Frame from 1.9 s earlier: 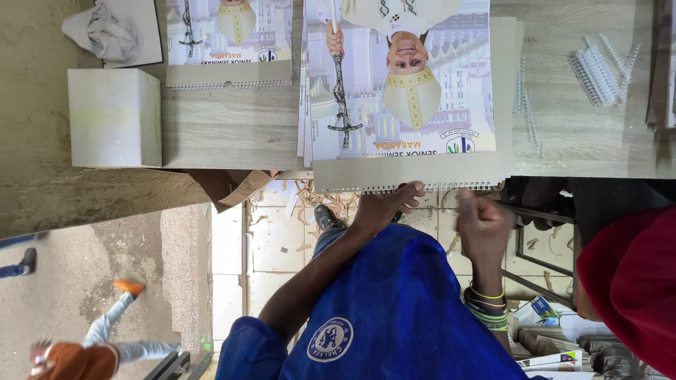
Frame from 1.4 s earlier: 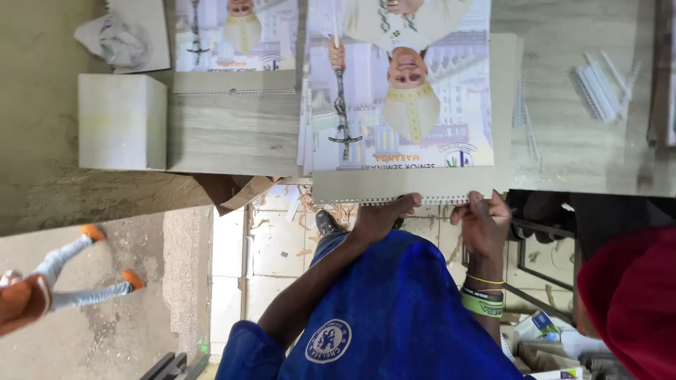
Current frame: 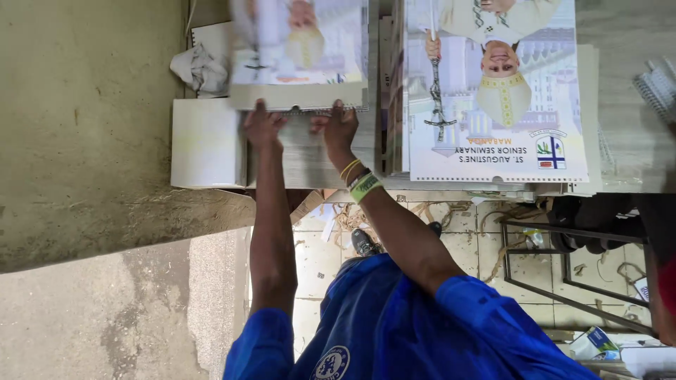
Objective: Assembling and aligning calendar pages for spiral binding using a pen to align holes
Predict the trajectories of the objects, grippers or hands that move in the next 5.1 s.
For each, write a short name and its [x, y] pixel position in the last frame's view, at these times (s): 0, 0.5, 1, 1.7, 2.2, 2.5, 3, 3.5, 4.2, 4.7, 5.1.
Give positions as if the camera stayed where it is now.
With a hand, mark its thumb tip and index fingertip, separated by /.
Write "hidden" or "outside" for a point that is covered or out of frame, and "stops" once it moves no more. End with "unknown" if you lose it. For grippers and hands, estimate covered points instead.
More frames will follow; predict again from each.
wire-bound calendar with grey strip: [299, 47] [313, 41] [320, 37] stops
punched calendar page set: [494, 79] [494, 79] [492, 75] [495, 85] [498, 74] [497, 72] [500, 78] [500, 75] [501, 48] stops
left hand: [247, 110]/[251, 100] [300, 86]/[298, 107] [483, 170]/[496, 159] [490, 181]/[498, 175] [586, 139]/[576, 140] [582, 139]/[573, 143] [573, 133]/[567, 144] [539, 124]/[541, 145] [537, 198]/[538, 161] [510, 185]/[486, 151] [435, 142]/[431, 137]
right hand: [339, 100]/[337, 110] [346, 89]/[335, 103] [373, 232]/[368, 233] [597, 198]/[552, 199] [589, 168]/[606, 137] [555, 176]/[590, 126] [596, 167]/[600, 136] [568, 167]/[556, 197] [598, 123]/[598, 154] [596, 123]/[596, 140] [594, 126]/[575, 125]

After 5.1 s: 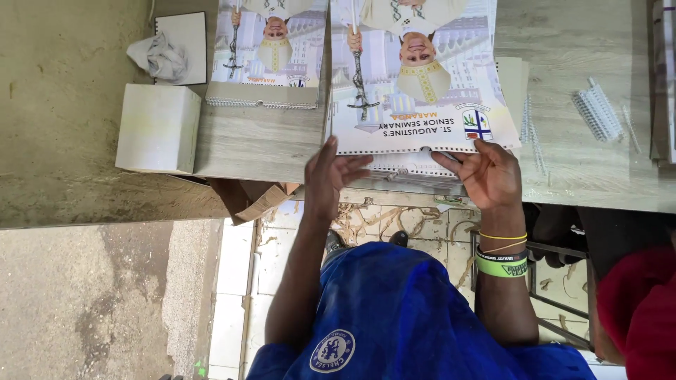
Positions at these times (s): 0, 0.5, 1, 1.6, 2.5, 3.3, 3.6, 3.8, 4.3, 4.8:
punched calendar page set: [418, 61] [430, 118] [423, 118] [426, 111] [423, 115] [424, 111] stops
punched grey cardboard strip: [512, 97] [512, 97] [524, 121] [526, 116] [453, 169] [439, 194] [440, 198] [438, 196] [431, 191] [427, 194]
left hand: [333, 146]/[342, 142] [338, 186]/[344, 176] [340, 189]/[347, 187] [339, 186]/[347, 184] [351, 195]/[359, 188] [338, 197]/[348, 192] [335, 201]/[346, 193] [334, 200]/[346, 192] [337, 199]/[342, 200] [332, 204]/[342, 196]
right hand: [484, 142]/[466, 140] [509, 196]/[516, 177] [495, 198]/[493, 175] [501, 201]/[498, 183] [565, 206]/[548, 200] [507, 197]/[508, 185] [510, 203]/[511, 190] [506, 205]/[508, 191] [537, 180]/[542, 169] [559, 142]/[560, 144]

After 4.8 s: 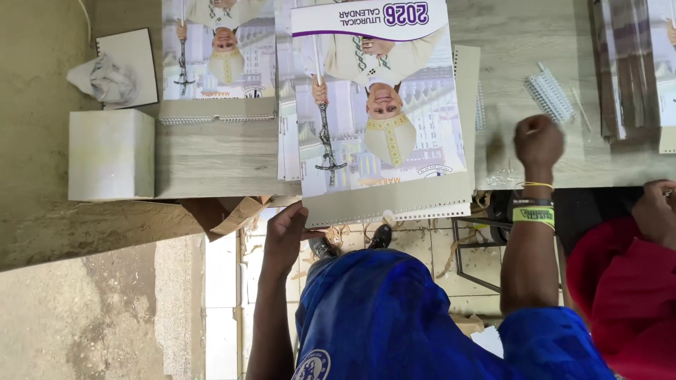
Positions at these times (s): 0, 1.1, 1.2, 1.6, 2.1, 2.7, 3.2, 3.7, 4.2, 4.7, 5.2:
punched calendar page set: [380, 109] [376, 116] [382, 115] [376, 127] [371, 131] [382, 129] [383, 123] [378, 126] [378, 125] [368, 125] [368, 124]
white binding wire: hidden [485, 198] [414, 226] [341, 228] [348, 225] [358, 222] [359, 219] [361, 229] [355, 224] [345, 222] [345, 221]
left hand: [300, 214]/[311, 205] [305, 212]/[308, 216] [305, 214]/[314, 205] [306, 209]/[318, 199] [321, 224]/[317, 199] [322, 219]/[319, 200] [324, 215]/[322, 201] [323, 213]/[324, 203] [321, 214]/[322, 210] stops
right hand: [520, 126]/[522, 128] [495, 194]/[482, 195] [397, 224]/[393, 228] [329, 222]/[328, 221] [380, 223]/[396, 225] [374, 217]/[384, 226] [369, 212]/[382, 221] [370, 224]/[376, 231] [370, 224]/[382, 227] [352, 219]/[366, 234] [347, 220]/[360, 240]

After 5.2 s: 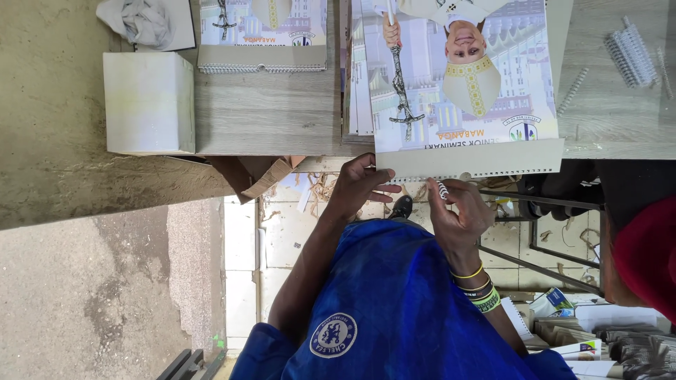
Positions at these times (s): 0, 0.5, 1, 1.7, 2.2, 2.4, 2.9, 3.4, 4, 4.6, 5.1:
white binding wire: [423, 179] [421, 179] [418, 183] [425, 184] [447, 189] [457, 189] [442, 204] [414, 189] [414, 188] [413, 191] [427, 199]
right hand: [428, 178]/[442, 200] [425, 174]/[439, 193] [423, 178]/[439, 195] [423, 174]/[412, 199] [454, 183]/[452, 190] [464, 183]/[458, 189] [423, 200]/[418, 198] [407, 185]/[404, 182] [405, 183]/[406, 182] [402, 185]/[400, 184] [423, 194]/[412, 196]

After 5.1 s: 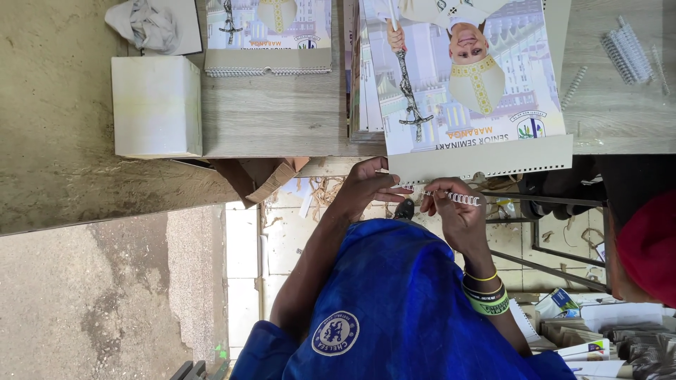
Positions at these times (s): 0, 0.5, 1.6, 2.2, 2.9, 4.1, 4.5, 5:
punched calendar page set: [466, 72] [465, 71] [462, 61] [463, 59] [460, 51] [436, 52] [442, 59] [447, 56]
punched grey cardboard strip: [480, 158] [479, 158] [476, 156] [474, 153] [464, 156] [437, 147] [444, 149] [452, 148]
white binding wire: [438, 193] [436, 192] [428, 178] [431, 173] [420, 174] [394, 164] [401, 165] [405, 165]
white binding wire: [575, 88] [575, 88] [575, 88] [575, 88] [575, 88] [567, 100] [509, 185] [502, 162]
left hand: [400, 178]/[401, 173] [398, 178]/[399, 172] [404, 182]/[396, 172] [406, 176]/[401, 163] [402, 163]/[398, 168] [418, 157]/[424, 165] [453, 152]/[455, 163] [455, 147]/[459, 162]
right hand: [435, 188]/[423, 190] [430, 187]/[418, 189] [430, 187]/[426, 187] [413, 172]/[420, 194] [456, 157]/[447, 183] [584, 84]/[581, 90] [516, 187]/[509, 173] [495, 158]/[500, 159]

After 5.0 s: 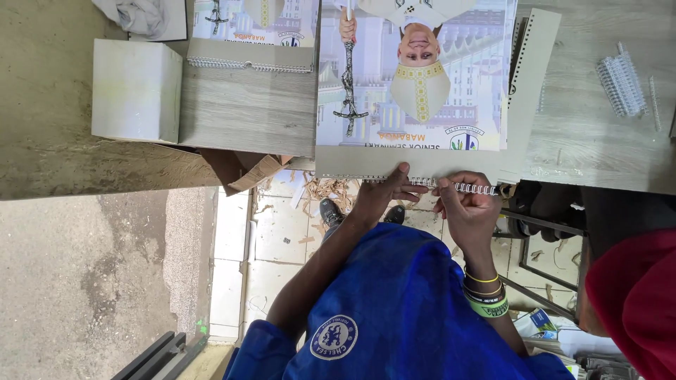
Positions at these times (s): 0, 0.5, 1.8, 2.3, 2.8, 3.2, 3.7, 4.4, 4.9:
punched calendar page set: [412, 72] [411, 64] [417, 68] [203, 6] outside outside stops
punched grey cardboard strip: [409, 165] [407, 158] [410, 176] [225, 127] [249, 62] [250, 52] stops
white binding wire: [357, 177] [357, 174] [361, 190] [177, 152] [213, 68] [216, 62] stops
white binding wire: [452, 186] [460, 175] [458, 195] [284, 142] [281, 78] [283, 66] stops
left hand: [407, 165]/[412, 181] [418, 183]/[415, 182] [373, 176]/[379, 184] [191, 112]/[183, 122] [218, 51]/[214, 67] [278, 87]/[277, 79] [402, 157]/[421, 124] [447, 162]/[430, 116] [426, 120]/[422, 107]
right hand: [443, 181]/[450, 183] [467, 172]/[491, 167] [477, 182]/[467, 198] [285, 128]/[278, 162] [277, 69]/[270, 78] [288, 74]/[280, 83] [434, 195]/[420, 201] [519, 144]/[511, 115] [534, 106]/[489, 87]

